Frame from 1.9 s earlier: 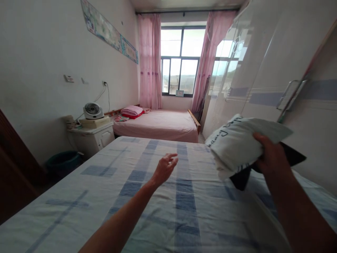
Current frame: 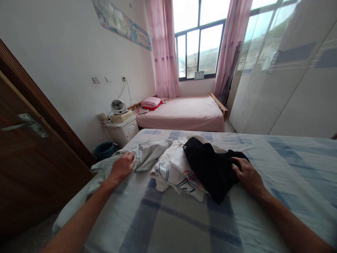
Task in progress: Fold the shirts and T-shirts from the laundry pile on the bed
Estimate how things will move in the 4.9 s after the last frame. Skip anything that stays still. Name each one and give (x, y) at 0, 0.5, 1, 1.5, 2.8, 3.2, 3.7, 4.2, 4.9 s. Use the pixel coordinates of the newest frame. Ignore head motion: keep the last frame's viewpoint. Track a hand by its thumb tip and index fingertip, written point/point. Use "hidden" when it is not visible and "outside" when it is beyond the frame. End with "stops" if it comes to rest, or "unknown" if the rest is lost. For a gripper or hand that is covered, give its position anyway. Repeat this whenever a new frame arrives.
pale grey-green shirt with lettering: (132, 159) (123, 166) (109, 177) stops
white shirt with navy stripes: (171, 170) (171, 170) (170, 169) (157, 147) (159, 159) (158, 159) (152, 139) (147, 144) (138, 153)

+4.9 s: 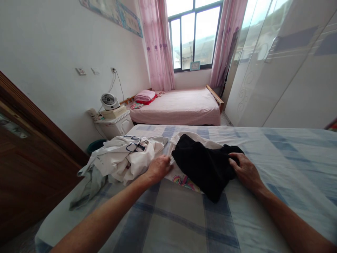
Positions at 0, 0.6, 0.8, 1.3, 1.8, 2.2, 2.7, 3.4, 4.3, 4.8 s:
white T-shirt with colorful print: (182, 180) (182, 180) (182, 178) (159, 127) (100, 121) (112, 165) (123, 173) stops
black shirt with white collar: (205, 165) (209, 165) (209, 164) (211, 151) (205, 158) (206, 158) (210, 157) (131, 142) stops
left hand: (170, 162)/(169, 163) (163, 146)/(163, 145) (170, 165)/(170, 166) (141, 86)/(138, 88) (29, 30)/(14, 13) (118, 113)/(117, 114) (184, 140)/(184, 141) (137, 141)/(136, 130) (191, 158)/(190, 151) (184, 156)/(182, 148)
right hand: (231, 159)/(228, 156) (245, 154)/(243, 154) (244, 154)/(242, 154) (252, 154)/(250, 154) (245, 155)/(243, 154) (244, 155)/(241, 154) (249, 154)/(244, 152) (240, 156)/(238, 153) (255, 152)/(257, 146) (306, 158)/(310, 154)

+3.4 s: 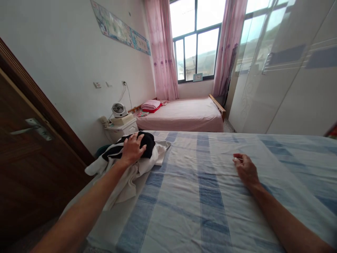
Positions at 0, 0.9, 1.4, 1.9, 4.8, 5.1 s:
left hand: (144, 142)/(143, 133) (191, 159)/(190, 154) (185, 158)/(184, 151) (184, 159)/(183, 152) (185, 176)/(184, 165) (186, 175)/(184, 164)
right hand: (235, 158)/(233, 156) (251, 156)/(253, 151) (299, 162)/(304, 158) outside unknown

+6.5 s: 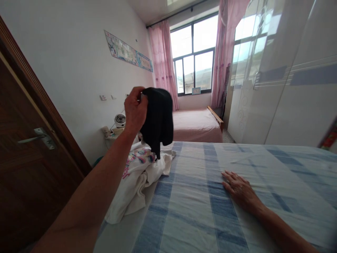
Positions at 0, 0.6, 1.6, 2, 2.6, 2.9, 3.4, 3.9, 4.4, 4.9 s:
black shirt with white collar: (157, 119) (216, 181) (215, 181) (222, 155) (230, 183) (234, 184) (226, 224) (222, 119) (224, 173) (224, 182)
left hand: (146, 99)/(148, 95) (173, 165)/(176, 165) (187, 159)/(190, 159) (153, 148)/(158, 146) (187, 161)/(187, 158) (191, 161)/(191, 158) (167, 206)/(166, 189) (170, 88)/(169, 83) (167, 168)/(168, 165) (154, 177)/(158, 173)
right hand: (224, 182)/(221, 174) (239, 170)/(239, 163) (239, 172)/(236, 172) unknown

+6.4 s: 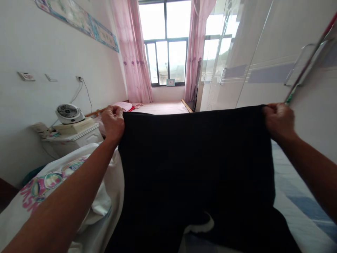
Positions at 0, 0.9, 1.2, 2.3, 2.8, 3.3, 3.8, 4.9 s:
black shirt with white collar: (192, 172) (191, 177) (189, 176) (187, 174) (186, 191) (189, 194) (187, 198) (190, 183)
left hand: (121, 109)/(123, 110) (140, 204)/(143, 196) (137, 218)/(143, 202) (129, 190)/(134, 181) (106, 199)/(113, 188) (107, 202)/(111, 198) (141, 160)/(138, 163) (147, 130)/(146, 131)
right hand: (264, 107)/(262, 108) (250, 197)/(250, 200) (254, 199)/(253, 198) (245, 179)/(243, 177) (301, 210)/(293, 210) unknown

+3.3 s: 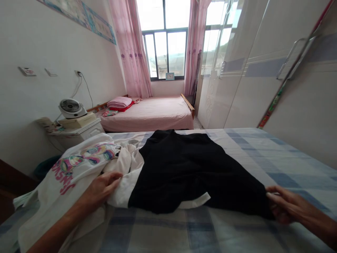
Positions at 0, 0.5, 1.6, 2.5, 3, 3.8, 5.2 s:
black shirt with white collar: (187, 172) (185, 177) (188, 167) (188, 161) (189, 149) (194, 141) (196, 160)
left hand: (122, 175)/(124, 174) (145, 147)/(142, 150) (150, 121)/(149, 123) (142, 175)/(146, 176) (142, 145)/(139, 144) (124, 145)/(128, 144) (155, 171)/(158, 167)

